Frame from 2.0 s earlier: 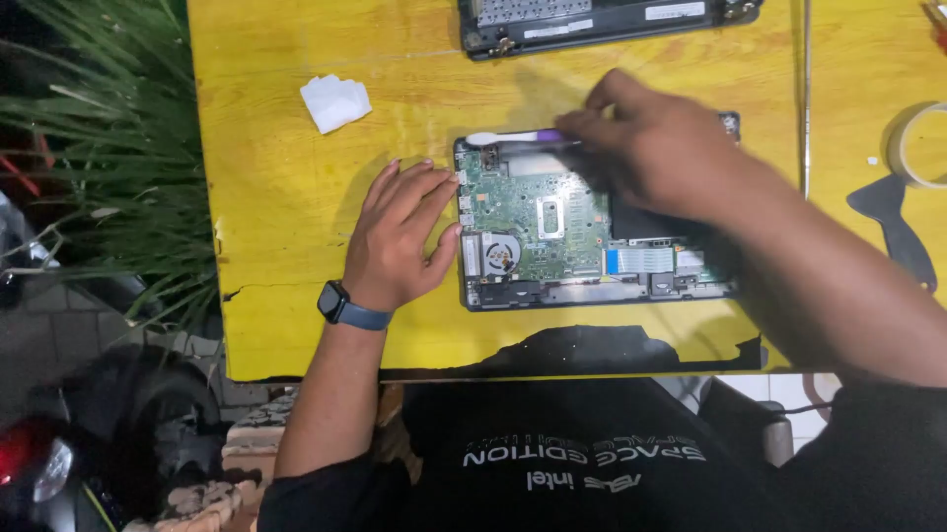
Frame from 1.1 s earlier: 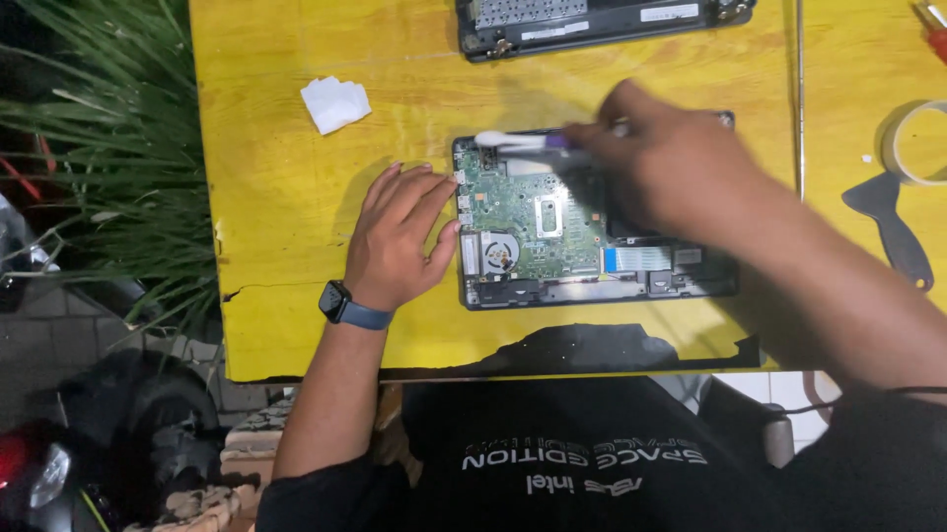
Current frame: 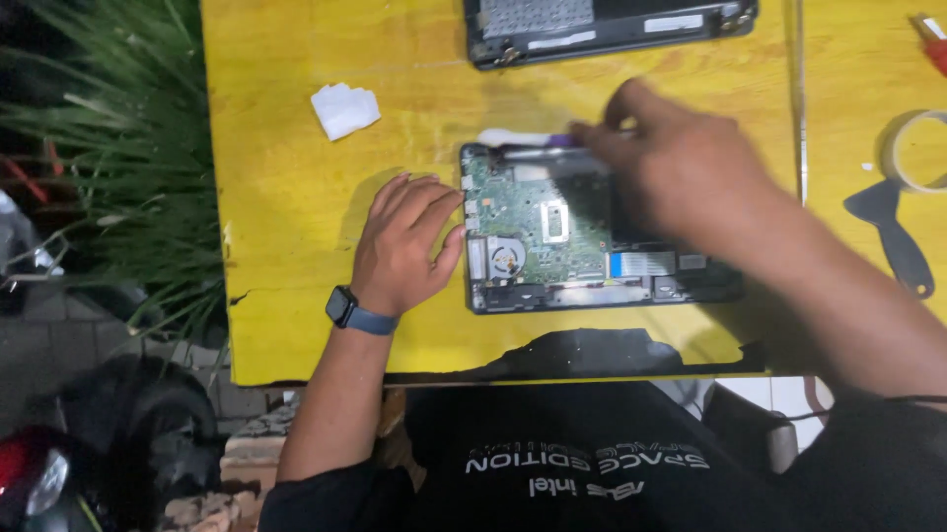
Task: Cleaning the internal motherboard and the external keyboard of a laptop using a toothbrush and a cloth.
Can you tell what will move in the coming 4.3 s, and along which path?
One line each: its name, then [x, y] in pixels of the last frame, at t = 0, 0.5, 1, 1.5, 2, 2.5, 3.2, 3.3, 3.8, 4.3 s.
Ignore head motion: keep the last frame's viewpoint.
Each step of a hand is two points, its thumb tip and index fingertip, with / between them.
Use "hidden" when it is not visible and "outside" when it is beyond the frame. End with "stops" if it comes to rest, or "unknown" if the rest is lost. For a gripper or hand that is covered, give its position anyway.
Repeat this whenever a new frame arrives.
white and purple toothbrush: [571, 140] [562, 155] [596, 142] [720, 158] [813, 193] [802, 200] [798, 198] [797, 198] [800, 198] [788, 210]
laptop base with green motherboard: [601, 222] [601, 222] [601, 222] [601, 222] [601, 222] [608, 217] [616, 208] [614, 209] [615, 213] [606, 216]
left hand: [458, 226]/[462, 200] [456, 225]/[460, 201] [446, 222]/[450, 202] [472, 187]/[478, 160] [488, 138]/[502, 149] [483, 138]/[485, 150] [500, 111]/[494, 118] [497, 116]/[502, 128] [486, 131]/[486, 139] [475, 138]/[479, 141]
right hand: [621, 181]/[571, 127] [618, 180]/[562, 139] [655, 164]/[603, 127] [751, 182]/[734, 148] [819, 221]/[819, 196] [811, 224]/[815, 197] [809, 225]/[814, 195] [810, 224]/[813, 197] [807, 219]/[808, 196] [795, 241]/[801, 209]

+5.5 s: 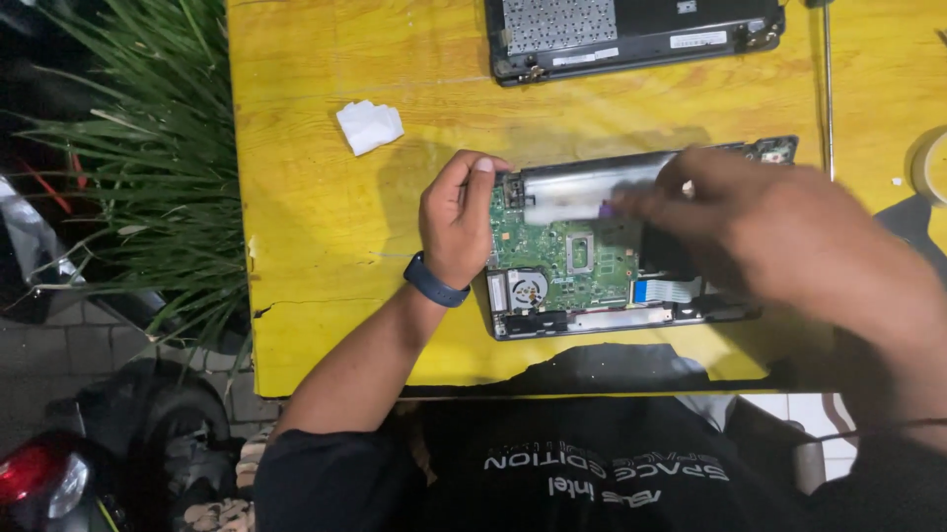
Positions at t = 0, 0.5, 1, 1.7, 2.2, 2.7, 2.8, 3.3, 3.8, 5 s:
white and purple toothbrush: [613, 208] [598, 208] [650, 175] [651, 212] [679, 244] [661, 282] [652, 311] [688, 351] [753, 352] hidden
left hand: [483, 163]/[507, 171] [484, 163]/[508, 171] [485, 167]/[507, 174] [501, 168]/[501, 172] [503, 165]/[502, 173] [505, 163]/[502, 176] [506, 160]/[503, 171] [512, 166]/[507, 172] [512, 168]/[509, 171] [515, 179]/[518, 162]
right hand: [703, 235]/[614, 201] [684, 228]/[599, 197] [722, 210]/[668, 165] [711, 269]/[662, 210] [758, 307]/[699, 242] [708, 331]/[655, 290] [692, 352]/[651, 313] [738, 388]/[688, 344] [816, 401]/[768, 351] [813, 199]/[803, 165]

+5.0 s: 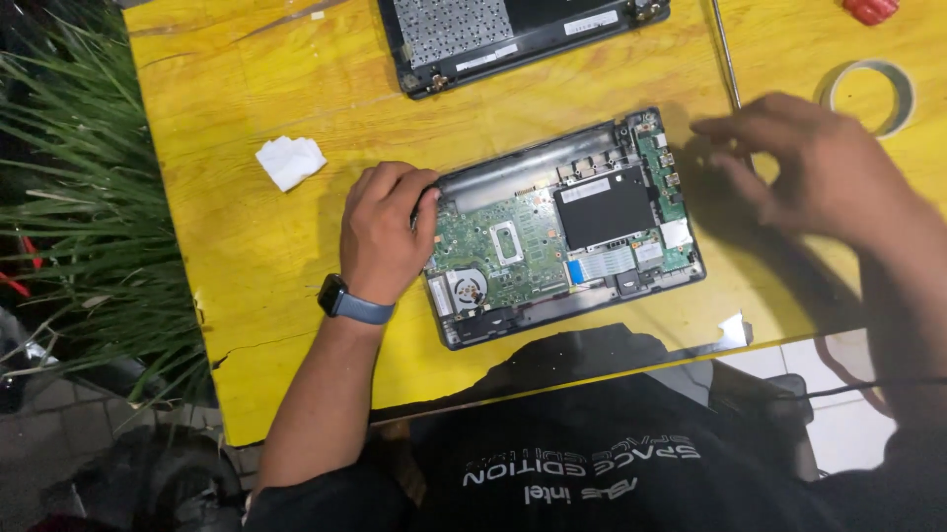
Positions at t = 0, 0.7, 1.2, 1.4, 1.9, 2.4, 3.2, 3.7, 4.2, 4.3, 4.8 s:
left hand: [432, 190]/[433, 174] [412, 195]/[413, 188] [416, 210]/[411, 201] [412, 211]/[406, 204] [377, 218]/[393, 209] [380, 215]/[398, 214] [414, 213]/[406, 235] [432, 219]/[427, 213] [431, 214]/[429, 197] [429, 212]/[428, 194] [428, 213]/[424, 188]
right hand: [716, 162]/[701, 131] [733, 93]/[718, 86] [770, 73]/[755, 70] [766, 76]/[752, 74] [755, 84]/[738, 86] [755, 87]/[742, 85] [756, 88]/[743, 82] [764, 84]/[749, 81] [755, 84]/[746, 81] [753, 85]/[743, 81] [751, 92]/[746, 88]

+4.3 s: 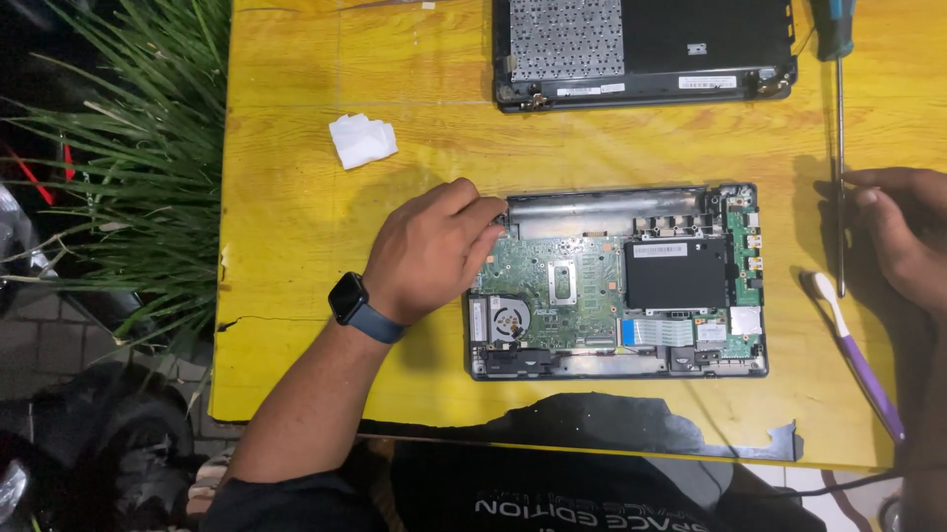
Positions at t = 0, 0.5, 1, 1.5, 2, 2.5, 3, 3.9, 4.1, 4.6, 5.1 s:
black laptop keyboard panel: [642, 24] [642, 24] [642, 24] [642, 24] [642, 24] [642, 24] [645, 14] [641, 5] [595, 59] [616, 291] [619, 290]
left hand: [497, 230]/[500, 211] [493, 231]/[496, 204] [491, 229]/[494, 198] [493, 223]/[496, 193] [490, 213]/[494, 185] [480, 161]/[488, 136] [500, 42]/[494, 44] [463, 65]/[459, 75] [394, 151]/[400, 122] [466, 326]/[476, 294] [472, 333]/[463, 316]
right hand: [862, 187]/[849, 180] [857, 194]/[849, 188] [859, 193]/[847, 185] [859, 191]/[847, 182] [871, 196]/[857, 180] [848, 208]/[839, 179] [840, 212]/[836, 181] [842, 211]/[837, 179] [862, 198]/[860, 162] [792, 244]/[780, 190] [774, 267]/[767, 207]

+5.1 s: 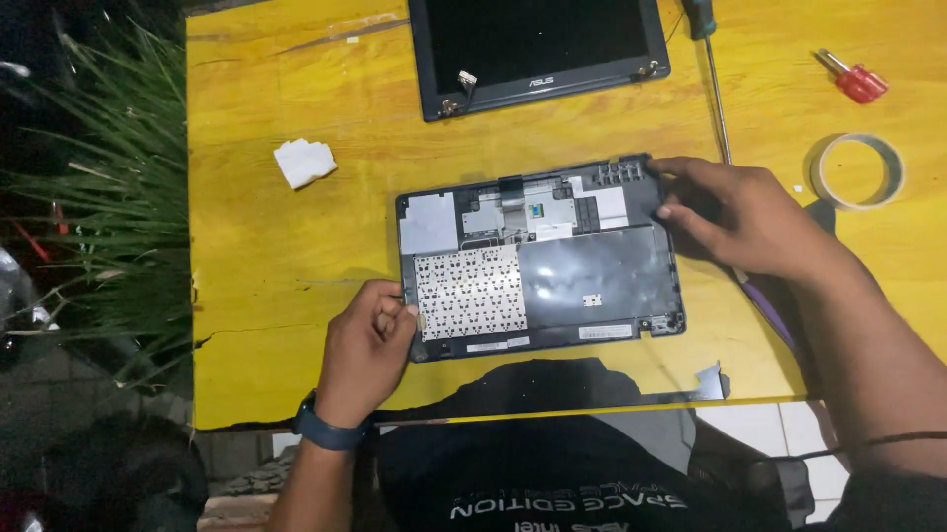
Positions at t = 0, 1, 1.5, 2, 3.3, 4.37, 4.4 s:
white and purple toothbrush: [756, 297] [756, 297] [756, 297] [753, 286] [599, 191] [593, 195] [571, 209]
left hand: [413, 311]/[405, 299] [508, 202]/[509, 180] [499, 196]/[509, 185] [501, 199]/[518, 175] [497, 200]/[512, 174] stops
right hand: [663, 216]/[652, 166] [686, 198]/[678, 158] [702, 198]/[700, 193] [731, 274]/[737, 264] [586, 229]/[557, 164] [578, 240]/[566, 188] [565, 260]/[549, 200]

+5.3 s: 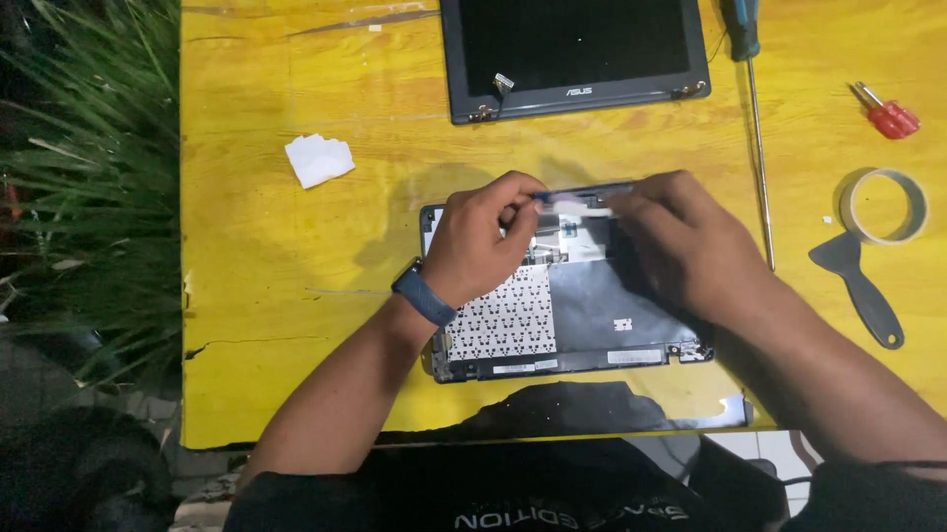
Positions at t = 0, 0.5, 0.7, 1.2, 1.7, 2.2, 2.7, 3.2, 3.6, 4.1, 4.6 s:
white and purple toothbrush: [639, 216] [661, 193] [622, 220] [625, 217] [620, 244] [622, 245] [617, 231] [591, 244] [620, 220] [635, 210] [645, 203]
left hand: [537, 207]/[543, 196] [537, 205]/[541, 194] [538, 204]/[542, 190] [537, 200]/[537, 170] [527, 271]/[523, 250] [498, 226]/[505, 199] [506, 241]/[511, 221] [497, 230]/[488, 232] [501, 230]/[508, 244] [498, 228]/[503, 243] [519, 247]/[521, 245]
right hand: [625, 227]/[616, 201] [653, 235]/[636, 175] [620, 252]/[593, 207] [612, 240]/[600, 206] [594, 248]/[577, 234] [632, 274]/[605, 243] [610, 252]/[600, 216] [589, 277]/[585, 241] [626, 229]/[627, 216] [642, 221]/[638, 206] [648, 216]/[645, 201]

